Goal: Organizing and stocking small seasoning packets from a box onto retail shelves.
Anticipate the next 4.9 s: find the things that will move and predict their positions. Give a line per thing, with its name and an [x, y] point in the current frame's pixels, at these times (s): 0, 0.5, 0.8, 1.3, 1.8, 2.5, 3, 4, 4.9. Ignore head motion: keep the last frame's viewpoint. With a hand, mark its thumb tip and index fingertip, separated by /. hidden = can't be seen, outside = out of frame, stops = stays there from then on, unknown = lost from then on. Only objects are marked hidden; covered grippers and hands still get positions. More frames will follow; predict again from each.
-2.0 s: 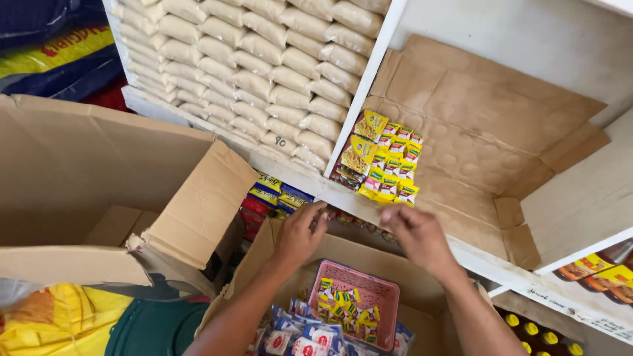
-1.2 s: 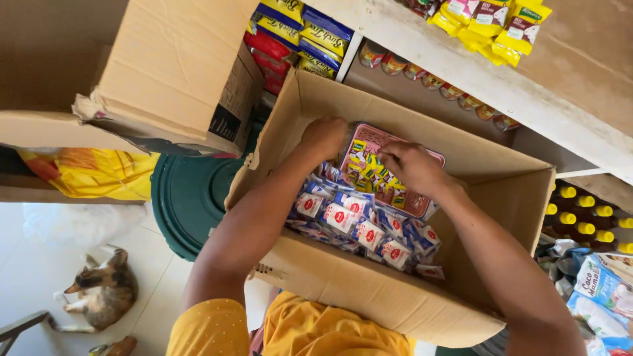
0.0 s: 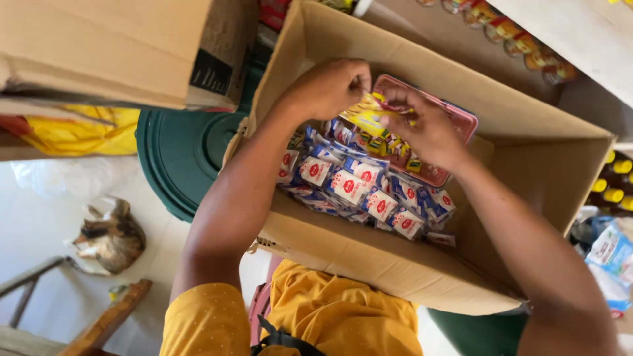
yellow oyster sauce sachet: [367, 115] [405, 137] [414, 126] [427, 137] outside hidden outside hidden hidden
left hand: [360, 93]/[361, 89] [399, 143]/[403, 128] [407, 131]/[414, 114] [392, 156]/[383, 151] [549, 34]/outside outside outside outside [293, 119]/[292, 117]
right hand: [385, 118]/[388, 90] [424, 142]/[419, 134] [425, 147]/[423, 124] [450, 156]/[448, 150] outside unknown

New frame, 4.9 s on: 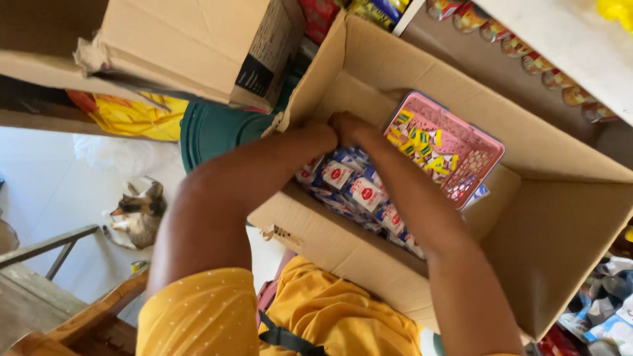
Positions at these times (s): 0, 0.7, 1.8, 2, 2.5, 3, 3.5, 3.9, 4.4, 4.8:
yellow oyster sauce sachet: hidden hidden hidden hidden hidden hidden [388, 114] [436, 149] [440, 161] [438, 147]
left hand: [332, 136]/[330, 134] [320, 128]/[317, 127] [329, 85]/[336, 63] [327, 87]/[333, 63] [333, 105]/[334, 89] [345, 99]/[345, 97] [392, 111]/[379, 112] [446, 125]/[441, 123] [428, 151]/[399, 164] [401, 147]/[394, 155]
right hand: [338, 137]/[330, 128] [341, 129]/[343, 124] [377, 109]/[375, 100] [377, 109]/[373, 99] [367, 86]/[364, 80] [346, 131]/[354, 105] [407, 104]/[406, 104] [464, 118]/[464, 137] [478, 128]/[471, 148] [485, 150]/[476, 152]

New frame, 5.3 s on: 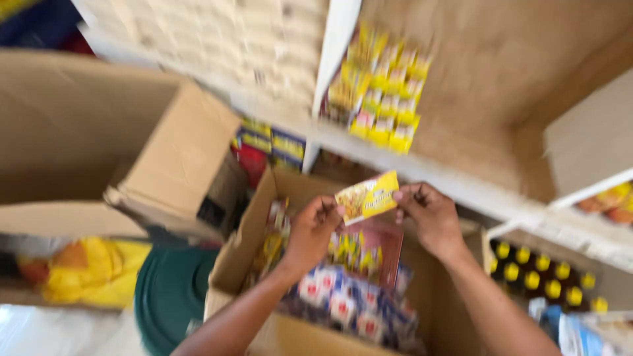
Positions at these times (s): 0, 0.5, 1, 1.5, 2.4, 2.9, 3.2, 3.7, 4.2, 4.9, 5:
yellow oyster sauce sachet: [368, 198] [374, 74] [357, 63] [342, 72] [339, 69] [336, 66] [340, 70] stops
left hand: [340, 211]/[338, 211] [356, 101]/[346, 90] [350, 82]/[344, 80] [340, 84]/[333, 76] [323, 107]/[315, 95] [319, 128]/[310, 115] [302, 139]/[296, 130] [305, 175]/[304, 171] [290, 211]/[287, 208] [286, 233]/[285, 222] [287, 235]/[293, 221]
right hand: [398, 195]/[396, 195] [407, 55]/[403, 58] [377, 44]/[378, 41] [346, 67]/[346, 62] [348, 66]/[351, 58] [338, 93]/[344, 68] [359, 91]/[361, 79] [311, 204]/[309, 201] [291, 220]/[286, 209] [293, 230]/[292, 223] [300, 226]/[298, 218]

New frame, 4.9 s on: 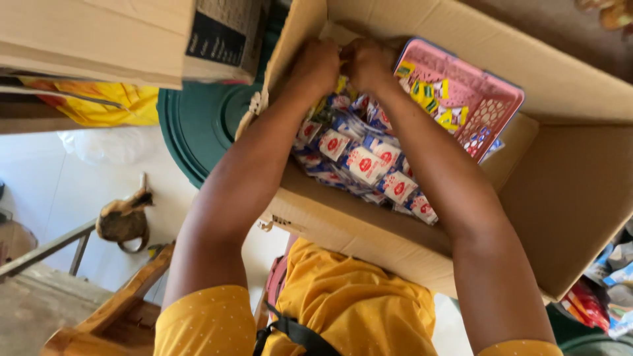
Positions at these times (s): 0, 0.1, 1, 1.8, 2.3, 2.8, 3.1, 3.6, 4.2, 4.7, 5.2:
yellow oyster sauce sachet: hidden [349, 74] [425, 133] [440, 109] outside hidden hidden hidden hidden hidden hidden
left hand: [331, 73]/[330, 55] [332, 77]/[342, 55] [419, 155]/[401, 150] [420, 144]/[429, 130] outside unknown
right hand: [341, 69]/[340, 57] [353, 66]/[350, 52] [456, 102]/[460, 117] [494, 106]/[485, 90] outside unknown

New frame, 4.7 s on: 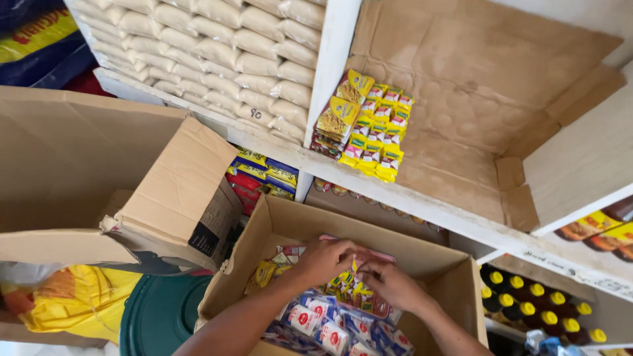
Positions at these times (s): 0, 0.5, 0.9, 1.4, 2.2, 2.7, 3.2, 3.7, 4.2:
yellow oyster sauce sachet: hidden hidden hidden hidden [320, 254] [334, 248] [335, 239] [386, 104] [380, 71]
left hand: [353, 259]/[352, 250] [322, 246]/[317, 245] [293, 268]/[291, 267] [290, 267]/[290, 268] [323, 253]/[312, 254] [325, 259]/[319, 266] [312, 253]/[314, 249] [364, 136]/[366, 113] [373, 98]/[370, 96]
right hand: [361, 280]/[357, 275] [329, 266]/[326, 264] [297, 263]/[287, 257] [304, 274]/[300, 270] [333, 245]/[331, 251] [341, 236]/[342, 244] [357, 230]/[354, 235] [417, 91]/[415, 91] [398, 63]/[395, 66]

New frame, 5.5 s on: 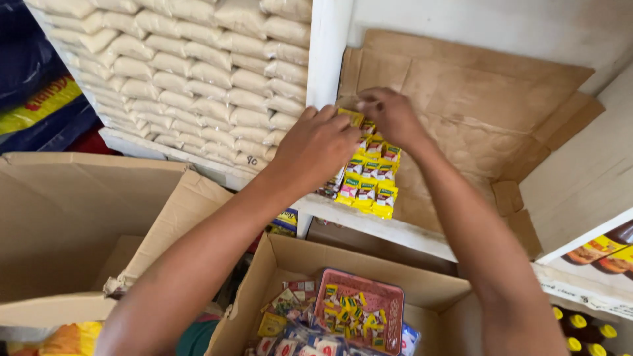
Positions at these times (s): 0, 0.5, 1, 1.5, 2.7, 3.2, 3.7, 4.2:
small yellow Knorr broth cube packet: hidden hidden hidden hidden hidden [352, 325] [351, 312] [356, 294]
left hand: [351, 146]/[346, 143] [365, 339]/[362, 329] [353, 317]/[350, 311] [354, 297]/[350, 295] [348, 340]/[348, 337] [354, 322]/[350, 324] [356, 306]/[349, 300] [349, 315]/[345, 316]
right hand: [362, 107]/[362, 99] [378, 333]/[376, 325] [376, 329]/[373, 322] [370, 315]/[370, 315] [365, 336]/[362, 328] [351, 331]/[354, 339] [356, 302]/[355, 305] [364, 285]/[364, 287]

